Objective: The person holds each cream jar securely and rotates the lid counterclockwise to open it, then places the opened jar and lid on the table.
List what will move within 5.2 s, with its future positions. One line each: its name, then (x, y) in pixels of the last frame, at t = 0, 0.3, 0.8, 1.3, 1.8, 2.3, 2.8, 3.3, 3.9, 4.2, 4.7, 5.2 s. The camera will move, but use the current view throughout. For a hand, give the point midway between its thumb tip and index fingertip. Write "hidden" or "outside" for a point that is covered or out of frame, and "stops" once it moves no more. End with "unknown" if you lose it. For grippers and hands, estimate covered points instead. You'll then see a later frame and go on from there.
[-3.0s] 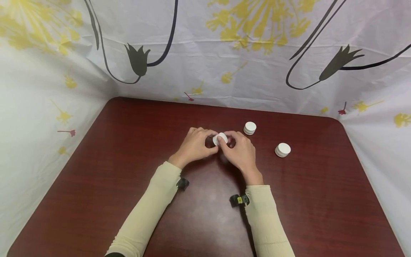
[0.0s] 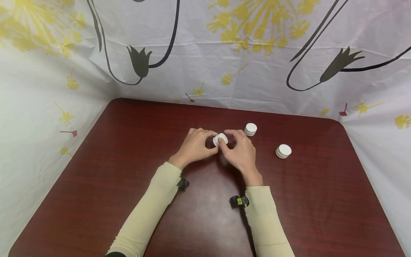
small white cream jar: (218, 141) (218, 141) (219, 141) (218, 141) (217, 141) (217, 141) (215, 141) (213, 141) (211, 143) stops
right hand: (225, 136) (226, 135) (225, 137) (225, 137) (224, 137) (224, 137) (227, 135) (228, 138) (228, 138) (226, 142) (226, 145) (225, 147)

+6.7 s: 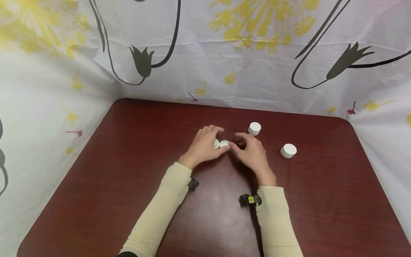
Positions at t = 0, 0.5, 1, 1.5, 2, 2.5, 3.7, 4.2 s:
small white cream jar with lid: (288, 151) (288, 151) (288, 151) (288, 151) (288, 150) (281, 148) (256, 146) (253, 145)
left hand: (230, 139) (240, 139) (252, 141) (260, 143) (257, 142) (256, 142) (258, 146) (258, 148)
right hand: (236, 139) (254, 136) (274, 137) (286, 141) (290, 147) (283, 146) (259, 144) (257, 144)

